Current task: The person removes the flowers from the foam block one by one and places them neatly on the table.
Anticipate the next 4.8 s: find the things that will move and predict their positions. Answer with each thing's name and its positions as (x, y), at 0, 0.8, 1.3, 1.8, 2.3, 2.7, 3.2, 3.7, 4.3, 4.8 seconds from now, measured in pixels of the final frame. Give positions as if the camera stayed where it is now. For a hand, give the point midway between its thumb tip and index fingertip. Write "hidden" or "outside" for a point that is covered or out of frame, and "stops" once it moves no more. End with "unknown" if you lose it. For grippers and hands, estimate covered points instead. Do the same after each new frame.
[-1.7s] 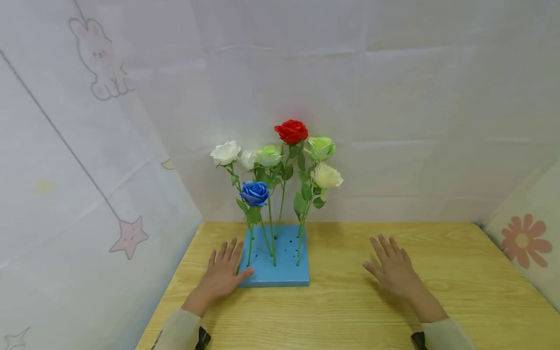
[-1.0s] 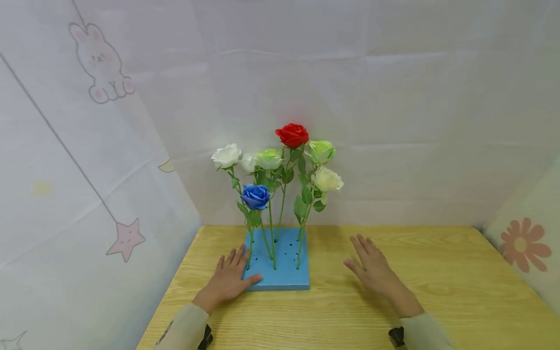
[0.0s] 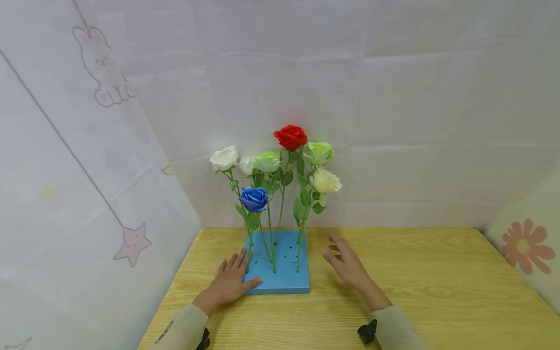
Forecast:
cream artificial rose: (310, 208) (310, 208) (310, 208) (310, 207) (309, 207) (308, 206) (309, 203) (319, 205) (330, 213) (334, 222)
right hand: (317, 243) (300, 242) (295, 239) (291, 240) (290, 243) (289, 243) (291, 239) (303, 240) (313, 250) (318, 256)

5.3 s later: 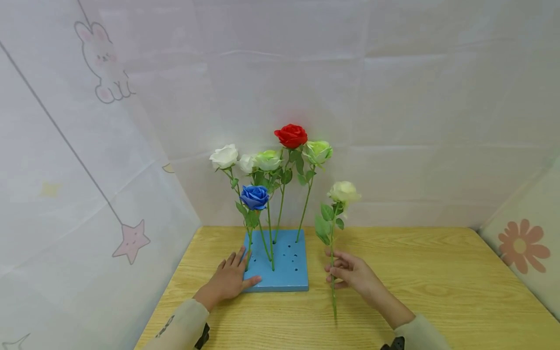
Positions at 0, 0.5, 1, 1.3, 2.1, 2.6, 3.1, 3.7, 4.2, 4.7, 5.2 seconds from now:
cream artificial rose: (333, 231) (331, 242) (330, 250) (331, 254) (326, 259) (322, 262) stops
right hand: (320, 260) (320, 267) (323, 275) (323, 278) (319, 281) (319, 281) (321, 282) (313, 261) (300, 248) (290, 236) (283, 233)

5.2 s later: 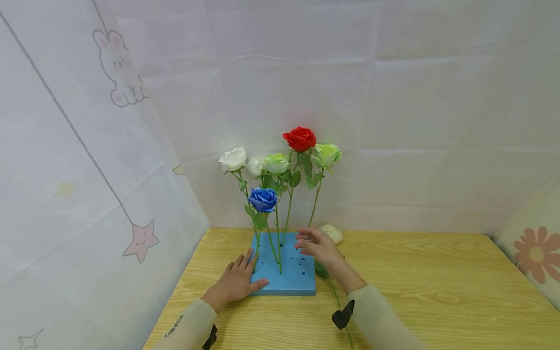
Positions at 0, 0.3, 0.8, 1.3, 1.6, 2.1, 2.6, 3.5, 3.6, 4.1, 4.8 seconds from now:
light green artificial rose: (277, 200) (277, 200) (277, 200) (277, 200) (277, 200) (277, 201) (279, 194) (294, 191) (298, 192) (315, 198) (342, 209)
right hand: (291, 236) (285, 236) (277, 236) (272, 238) (269, 240) (267, 242) (268, 236) (282, 235) (286, 236) (304, 244) (328, 257)

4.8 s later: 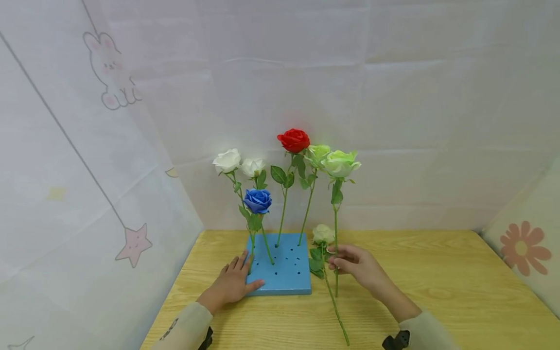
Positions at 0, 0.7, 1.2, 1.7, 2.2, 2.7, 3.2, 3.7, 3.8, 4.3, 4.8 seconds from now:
light green artificial rose: (336, 208) (351, 223) (348, 234) (349, 243) (350, 249) (349, 258) (348, 265) stops
right hand: (323, 256) (341, 271) (341, 282) (343, 287) (345, 291) (346, 293) (345, 294) (346, 294) (346, 293) (347, 292) (341, 281)

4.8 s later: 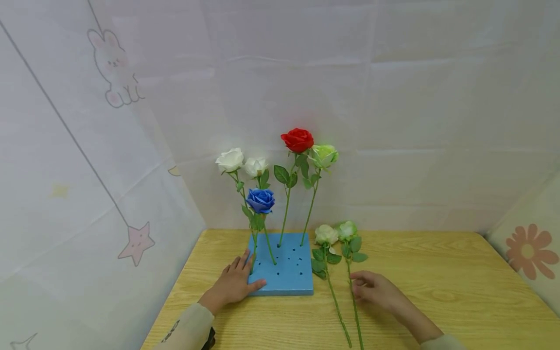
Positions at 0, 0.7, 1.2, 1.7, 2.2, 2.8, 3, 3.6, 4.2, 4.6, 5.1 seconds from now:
right hand: (343, 282) (321, 268) (307, 261) (294, 256) (285, 252) (271, 249) (268, 247) (261, 244) (254, 242) (251, 242) (247, 245)

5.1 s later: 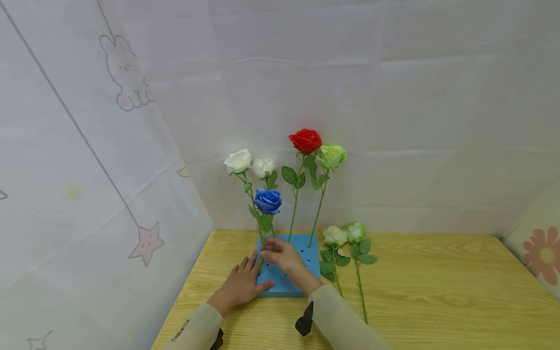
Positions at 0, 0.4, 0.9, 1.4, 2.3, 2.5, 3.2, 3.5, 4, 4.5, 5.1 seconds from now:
blue artificial rose: (265, 223) (265, 222) (266, 223) (264, 226) (257, 235) (262, 230) (284, 194) (297, 195) (316, 199) (334, 201) (354, 208)
right hand: (254, 246) (253, 245) (253, 246) (252, 247) (249, 252) (251, 248) (268, 222) (282, 223) (300, 227) (317, 230) (338, 236)

